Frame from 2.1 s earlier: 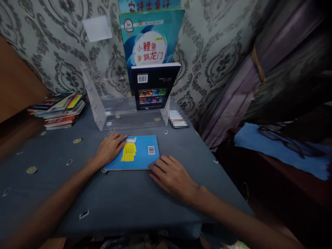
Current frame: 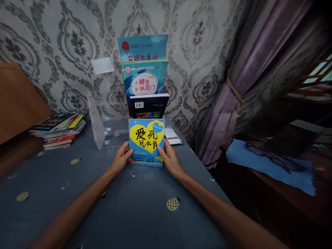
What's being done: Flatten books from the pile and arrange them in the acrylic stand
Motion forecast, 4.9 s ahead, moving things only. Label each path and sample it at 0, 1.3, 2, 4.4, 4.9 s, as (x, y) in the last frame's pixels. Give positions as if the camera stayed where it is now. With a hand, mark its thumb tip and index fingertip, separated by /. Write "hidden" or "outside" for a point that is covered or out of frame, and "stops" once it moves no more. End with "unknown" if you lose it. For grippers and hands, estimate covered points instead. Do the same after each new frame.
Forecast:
blue book with yellow heart: (146, 142) (146, 142) (147, 142) (145, 96) (146, 94)
left hand: (136, 149)/(136, 144) (141, 152)/(135, 148) (138, 145)/(137, 145) (135, 104)/(133, 103) (135, 104)/(135, 103)
right hand: (156, 145)/(155, 137) (156, 148)/(155, 140) (155, 149)/(154, 141) (155, 104)/(154, 97) unknown

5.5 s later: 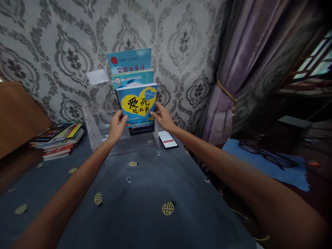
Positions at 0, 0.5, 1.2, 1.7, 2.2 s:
blue book with yellow heart: (138, 106) (140, 110) (140, 116) stops
right hand: (150, 112)/(149, 107) (152, 116)/(151, 106) (153, 119)/(152, 107) (154, 118)/(151, 118) (155, 120)/(151, 119)

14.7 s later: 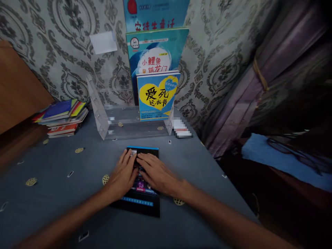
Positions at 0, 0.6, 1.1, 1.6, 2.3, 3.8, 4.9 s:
black book with blue trim and colorful pictures: (139, 180) (139, 178) (139, 178) (139, 179) (144, 177) (147, 175) (147, 174)
left hand: (135, 166)/(137, 154) (136, 152)/(137, 145) (136, 152)/(136, 145) (136, 154)/(144, 148) (136, 153)/(140, 146) (129, 157)/(143, 151) (130, 154)/(141, 151)
right hand: (140, 171)/(134, 160) (153, 163)/(150, 150) (152, 161)/(151, 148) (153, 158)/(153, 147) (155, 155)/(153, 144) (154, 157)/(148, 149) (157, 161)/(152, 153)

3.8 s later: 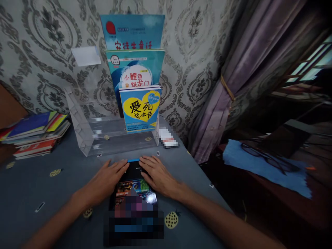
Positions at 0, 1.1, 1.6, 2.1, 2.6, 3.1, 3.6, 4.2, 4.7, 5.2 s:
black book with blue trim and colorful pictures: (135, 195) (134, 193) (131, 197) (131, 196) (131, 196) (104, 191) (106, 186) (105, 187) (105, 188) (107, 183)
left hand: (114, 175)/(130, 166) (115, 172)/(128, 167) (115, 171)/(126, 166) (118, 169)/(127, 166) (121, 184)/(128, 168) (127, 179)/(128, 171) (134, 190)/(128, 185) (133, 188)/(128, 185) (123, 191)/(128, 187) (133, 193)/(127, 193)
right hand: (141, 173)/(136, 164) (145, 177)/(140, 168) (144, 242)/(136, 202) (145, 235)/(135, 204) (142, 173)/(139, 165) (142, 180)/(135, 180) (140, 176)/(131, 172) (141, 178)/(132, 172) (136, 184)/(131, 185) (136, 188)/(134, 188)

